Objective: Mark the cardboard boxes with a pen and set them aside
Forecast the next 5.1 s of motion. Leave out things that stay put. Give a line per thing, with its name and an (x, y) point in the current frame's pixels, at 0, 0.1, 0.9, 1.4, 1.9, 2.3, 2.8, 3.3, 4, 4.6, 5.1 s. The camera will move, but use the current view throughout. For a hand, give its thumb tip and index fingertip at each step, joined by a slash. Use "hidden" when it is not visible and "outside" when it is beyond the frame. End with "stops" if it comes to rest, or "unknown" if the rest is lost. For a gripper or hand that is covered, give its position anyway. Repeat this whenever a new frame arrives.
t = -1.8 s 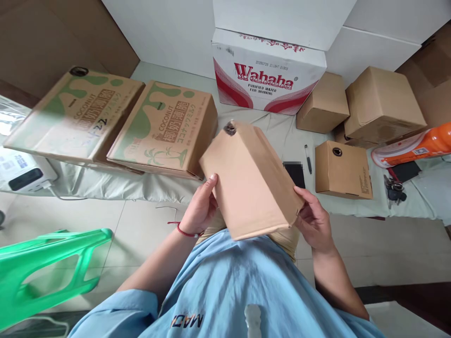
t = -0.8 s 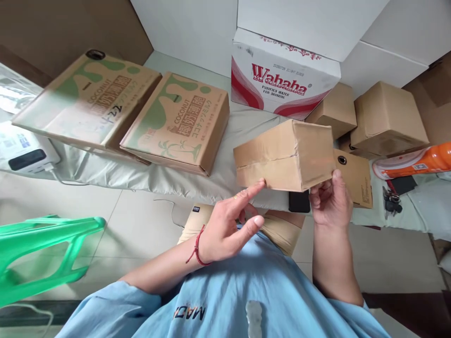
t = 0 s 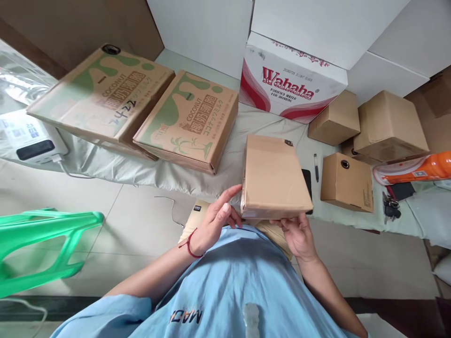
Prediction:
plain taped cardboard box with black corner mark: (275, 177) (273, 179) (280, 193) (257, 184) (257, 179) stops
black and white pen: (316, 168) (316, 168) (316, 168) (316, 168) (323, 163) (328, 158) (308, 146) (300, 146) (306, 149) (302, 148) (330, 169)
left hand: (230, 202)/(242, 186) (230, 201)/(243, 191) (251, 230)/(247, 199) (238, 209)/(231, 192) (281, 201)/(282, 179) (285, 225)/(283, 178) (286, 225)/(284, 179) unknown
right hand: (283, 218)/(287, 203) (283, 219)/(286, 204) (290, 233)/(285, 207) (307, 182)/(304, 178) (310, 167)/(313, 167) (347, 132)/(323, 150) (285, 141)/(281, 144) (282, 141)/(279, 144) (288, 145)/(285, 146) (286, 142)/(283, 143) (314, 159)/(310, 158)

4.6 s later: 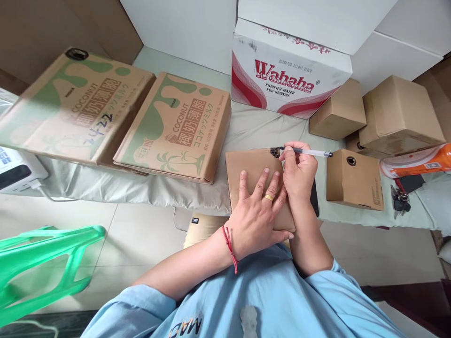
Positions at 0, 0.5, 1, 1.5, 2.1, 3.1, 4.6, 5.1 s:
plain taped cardboard box with black corner mark: (259, 189) (259, 189) (259, 189) (259, 189) (259, 189) (259, 189) hidden (57, 87)
black and white pen: (305, 151) (338, 173) (326, 171) (327, 181) stops
black smartphone: (315, 199) (315, 199) (315, 199) (316, 192) (310, 191) (319, 181) (301, 189) (304, 193)
right hand: (287, 146)/(284, 146) (319, 163)/(315, 161) (328, 171)/(318, 172) (299, 201)/(317, 192) (295, 196)/(315, 188) (293, 184)/(318, 172) (292, 199)/(308, 189) (320, 189)/(337, 179)

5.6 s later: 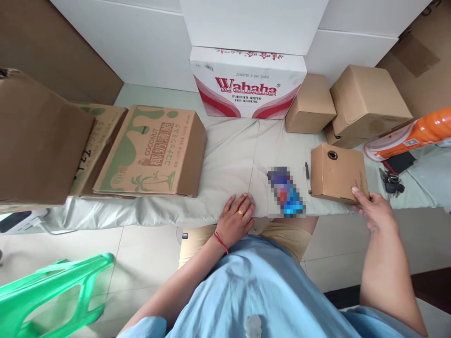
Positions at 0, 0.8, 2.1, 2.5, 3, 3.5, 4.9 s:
small cardboard box with round logo: (339, 174) (339, 184) (239, 186) (243, 192) (243, 194) (250, 195) (236, 207)
left hand: (252, 216)/(255, 206) (253, 216)/(255, 205) (216, 214)/(212, 194) (225, 210)/(216, 197) (226, 210)/(217, 197) (236, 232)/(210, 206) (202, 228)/(214, 208)
right hand: (349, 190)/(355, 197) (363, 214)/(371, 221) (253, 214)/(251, 212) (306, 196)/(305, 198) (304, 170)/(307, 168) (273, 210)/(268, 206) (273, 237)/(269, 215)

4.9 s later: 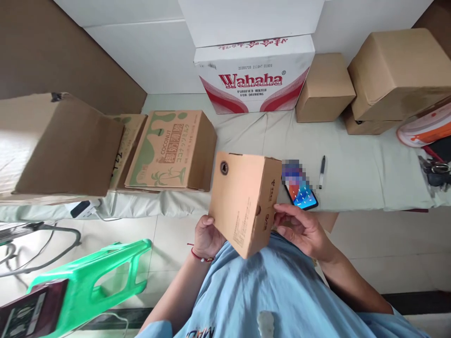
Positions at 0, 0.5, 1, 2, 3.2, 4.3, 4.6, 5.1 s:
small cardboard box with round logo: (245, 201) (260, 190) (241, 177) (261, 202) (247, 191) (248, 186) stops
black and white pen: (322, 172) (322, 172) (322, 172) (322, 172) (321, 173) (238, 171) (240, 174) (244, 173)
left hand: (213, 219)/(225, 202) (219, 205)/(239, 219) (201, 186)/(220, 224) (204, 214)/(217, 250) (234, 207)/(224, 190) (245, 207)/(246, 190) stops
right hand: (279, 230)/(274, 208) (282, 222)/(286, 185) (275, 182)/(267, 157) (299, 205)/(292, 205) (333, 174)/(324, 165) (234, 170)/(234, 169) (235, 174)/(235, 171) (239, 175)/(238, 175)

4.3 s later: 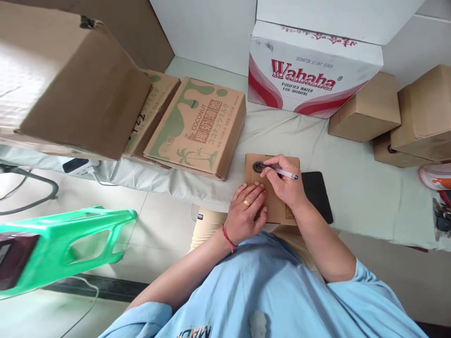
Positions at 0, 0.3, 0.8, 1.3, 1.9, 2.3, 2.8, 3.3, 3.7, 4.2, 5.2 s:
black and white pen: (280, 171) (276, 174) (281, 175) (275, 172) (282, 170) (286, 171) (277, 176) (297, 176) (362, 201) (351, 187) (351, 187)
black smartphone: (318, 195) (318, 195) (318, 195) (318, 195) (318, 195) (318, 195) (318, 195) (318, 195) (318, 195) (314, 191) (266, 182)
right hand: (266, 167)/(265, 166) (263, 171)/(262, 168) (266, 173)/(265, 173) (263, 170)/(262, 168) (271, 166)/(270, 166) (275, 169)/(275, 170) (263, 174)/(261, 171) (283, 169)/(282, 167) (356, 207)/(359, 194) (303, 203)/(324, 192) (251, 197)/(278, 181)

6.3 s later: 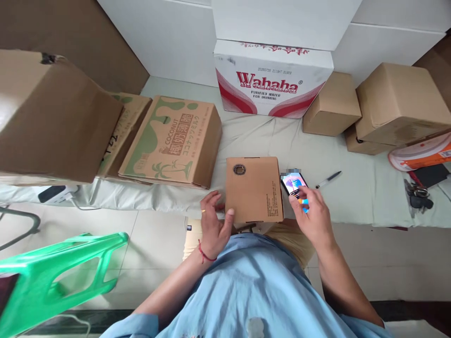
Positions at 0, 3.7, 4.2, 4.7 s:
small cardboard box with round logo: (254, 190) (134, 70) stops
left hand: (232, 209)/(225, 196) (242, 208)/(247, 200) stops
right hand: (290, 197)/(295, 189) (440, 107)/(395, 131) (432, 142)/(382, 157) unknown

